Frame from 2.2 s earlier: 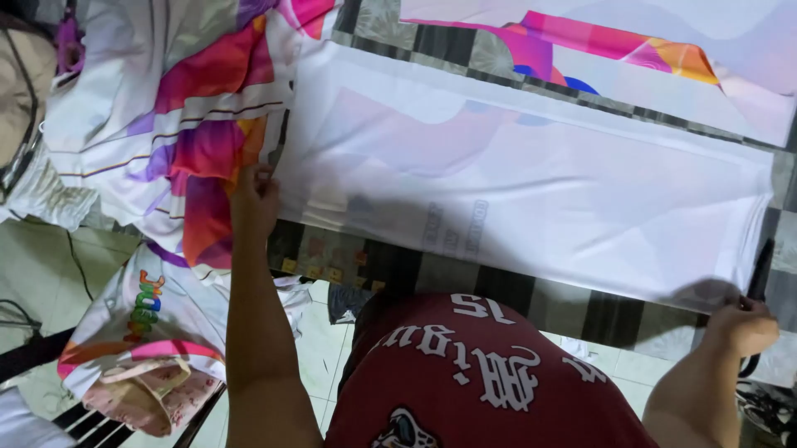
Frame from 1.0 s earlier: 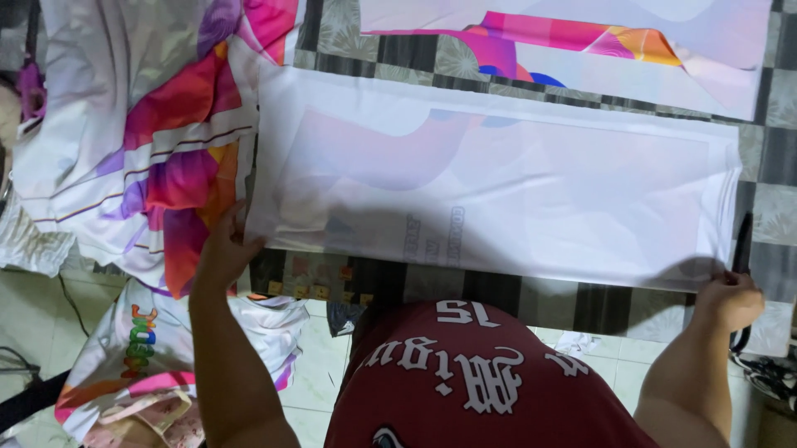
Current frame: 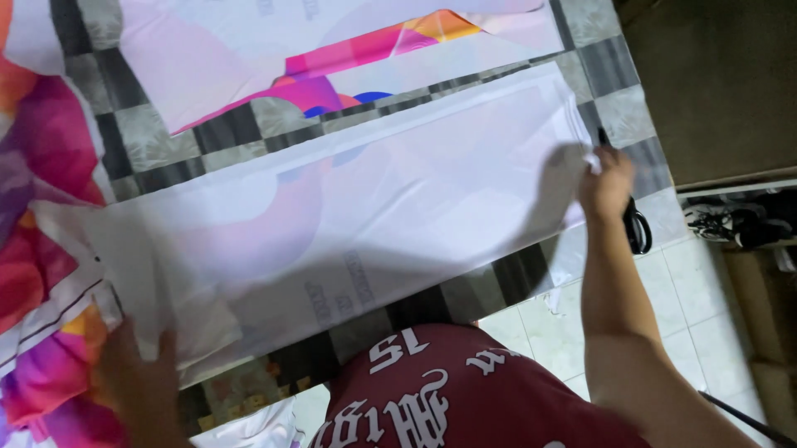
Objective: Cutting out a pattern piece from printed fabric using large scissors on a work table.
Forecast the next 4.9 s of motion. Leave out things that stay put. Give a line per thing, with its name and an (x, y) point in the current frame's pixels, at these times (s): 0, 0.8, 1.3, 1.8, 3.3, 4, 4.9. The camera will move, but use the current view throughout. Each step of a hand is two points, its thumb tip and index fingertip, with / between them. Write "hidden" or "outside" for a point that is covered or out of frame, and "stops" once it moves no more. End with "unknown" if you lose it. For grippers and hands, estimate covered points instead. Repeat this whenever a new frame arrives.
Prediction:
folded white fabric panel with faint print: (355, 224) (376, 220) (367, 212) (387, 194) (384, 212) stops
left hand: (168, 331)/(127, 320) (302, 197)/(261, 177) (501, 91)/(503, 78) (520, 89)/(522, 92) (497, 209)/(478, 172) (215, 354)/(166, 358) (122, 249)/(116, 236)
right hand: (591, 163)/(595, 147) (587, 101)/(586, 87) (571, 67)/(577, 64) (591, 87)/(596, 87) (565, 164)/(573, 132) (562, 185)/(563, 151) (327, 191)/(306, 177)

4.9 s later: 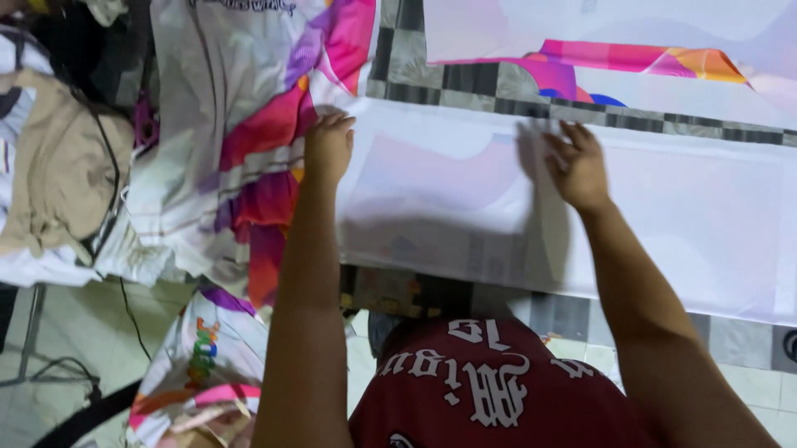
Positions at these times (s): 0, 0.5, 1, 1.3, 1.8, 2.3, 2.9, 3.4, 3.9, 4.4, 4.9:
folded white fabric panel with faint print: (560, 209) (557, 212) (552, 209) (550, 207) (549, 206) (549, 206) (541, 197) (547, 202) stops
left hand: (353, 131)/(356, 119) (350, 101)/(348, 94) (345, 96)/(344, 88) (343, 90)/(342, 79) (344, 90)/(345, 80) (346, 91)/(346, 80) (346, 90)/(347, 79) (366, 101)/(355, 74) (379, 172)/(368, 132) (379, 236)/(363, 200) (340, 253)/(327, 223)
right hand: (548, 157)/(543, 135) (494, 128)/(496, 114) (495, 121)/(497, 115) (494, 113)/(496, 112) (495, 112)/(498, 109) (502, 112)/(502, 98) (539, 149)/(538, 132) (550, 170)/(558, 146) (536, 167)/(552, 144) (508, 239)/(524, 207) (515, 256)/(530, 222)

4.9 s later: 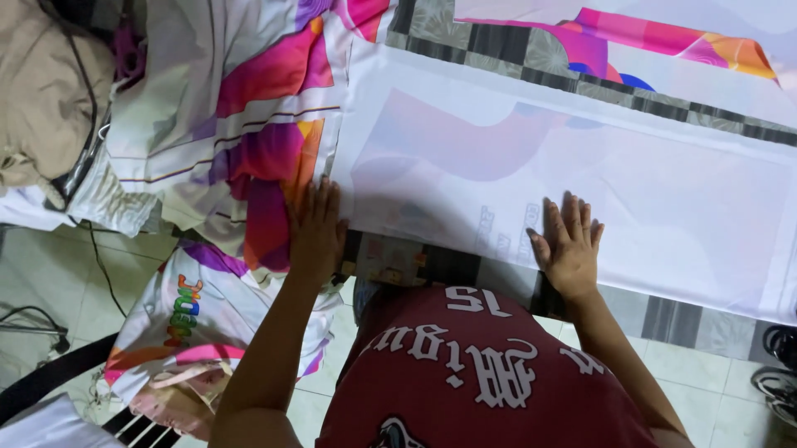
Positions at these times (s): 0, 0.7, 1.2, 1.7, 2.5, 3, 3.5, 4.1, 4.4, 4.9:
folded white fabric panel with faint print: (560, 180) (560, 180) (560, 180) (560, 180) (573, 187) (578, 186) (564, 180) (558, 168) (568, 178) (572, 176)
white jersey panel with colorful print and slogan: (224, 81) (242, 58) (246, 54) (147, 50) (200, 78) stops
left hand: (348, 218)/(336, 184) (336, 116)/(334, 103) (279, 59)/(279, 62) outside (347, 237)/(343, 225) (369, 58)/(371, 50) (364, 48)/(361, 42) (359, 80)/(355, 61) (347, 85)/(350, 80) (354, 38)/(353, 36)
right hand: (530, 235)/(550, 201) (534, 221)/(546, 189) (549, 206)/(551, 177) (523, 176)/(519, 157) (525, 260)/(526, 251) (547, 102)/(551, 87) (549, 92)/(555, 88) (611, 138)/(614, 123) (659, 192)/(664, 183) (689, 218)/(693, 212)

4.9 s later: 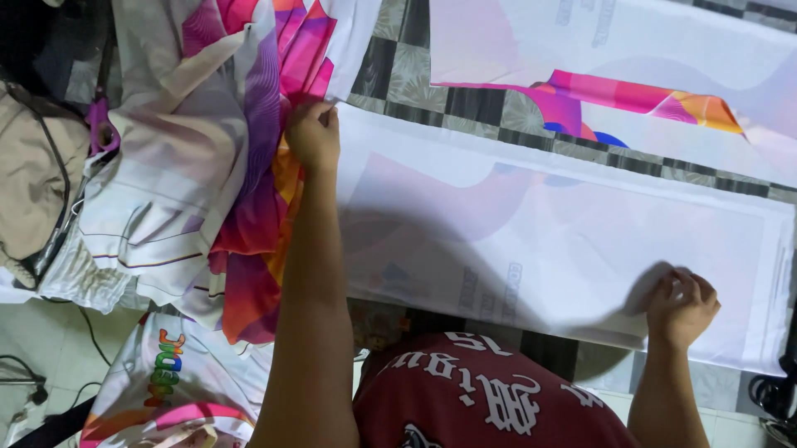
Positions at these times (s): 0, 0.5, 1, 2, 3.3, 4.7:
folded white fabric panel with faint print: (554, 239) (548, 237) (548, 238) (538, 241) (539, 230) (539, 230)
left hand: (332, 109)/(331, 107) (327, 107)/(327, 110) (329, 104)/(325, 102) (335, 121)/(326, 117) (430, 200)/(431, 174) (391, 274)/(385, 237)
right hand: (672, 276)/(675, 270) (672, 275)/(673, 269) (665, 266)/(666, 258) (558, 162)/(565, 151) (512, 209)/(521, 184) (483, 288)/(491, 252)

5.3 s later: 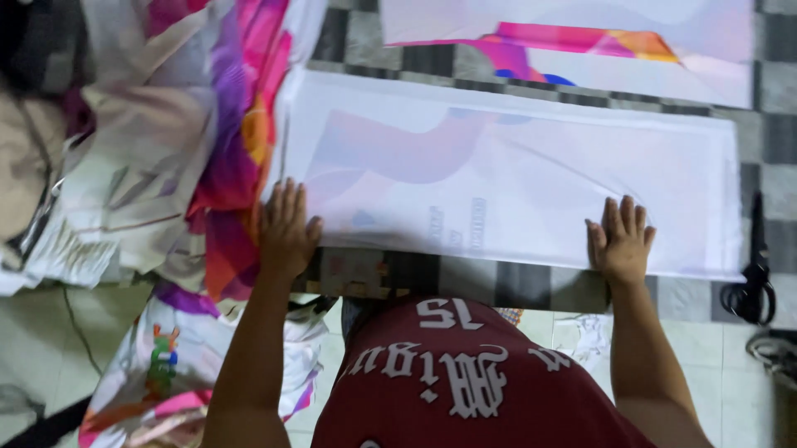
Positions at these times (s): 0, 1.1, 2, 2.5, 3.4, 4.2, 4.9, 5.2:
white jersey panel with colorful print and slogan: (143, 143) (143, 143) (155, 136) (154, 155) (210, 379) (601, 368) outside outside
left hand: (321, 218)/(303, 187) (364, 221)/(341, 192) (171, 192)/(159, 199) (207, 228)/(195, 209) unknown
right hand: (592, 226)/(611, 202) (670, 185)/(695, 160) (322, 204)/(302, 186) (182, 171)/(184, 159) (427, 390)/(447, 374) (725, 406)/(719, 384) outside outside

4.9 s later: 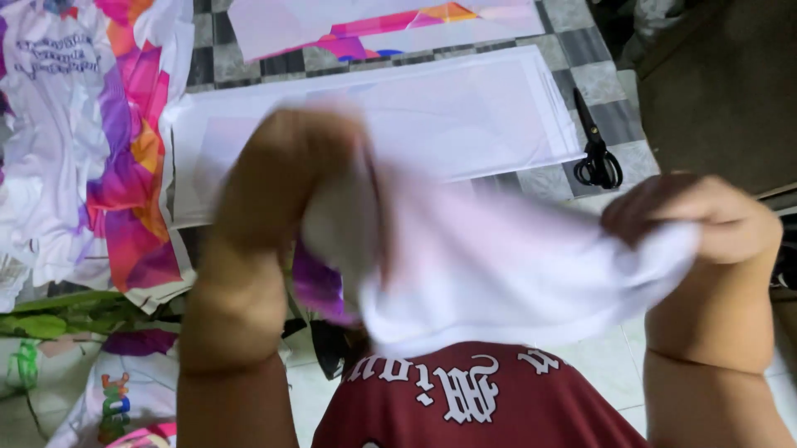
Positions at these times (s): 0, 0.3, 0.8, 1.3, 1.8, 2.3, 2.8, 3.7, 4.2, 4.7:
white jersey panel with colorful print and slogan: (479, 268) (557, 238) (471, 226) (438, 227) (447, 205) (429, 234) (446, 231) (459, 235) (471, 240) (533, 203)
left hand: (353, 138)/(363, 146) (401, 179)/(472, 209) (412, 194)/(436, 203) (252, 212)/(263, 184) (411, 191)/(398, 190) (433, 175)/(430, 159) (446, 201)/(445, 190) (464, 194)/(461, 185) (489, 183)/(493, 170) (486, 103)/(509, 95)
right hand: (687, 215)/(666, 236) (736, 114)/(744, 128) (540, 225)/(521, 194) (694, 230)/(698, 219) (520, 220)/(517, 203) (476, 206)/(454, 200) (473, 192)/(464, 185) (475, 188)/(475, 178) (514, 192)/(516, 164) (644, 213)/(664, 200)

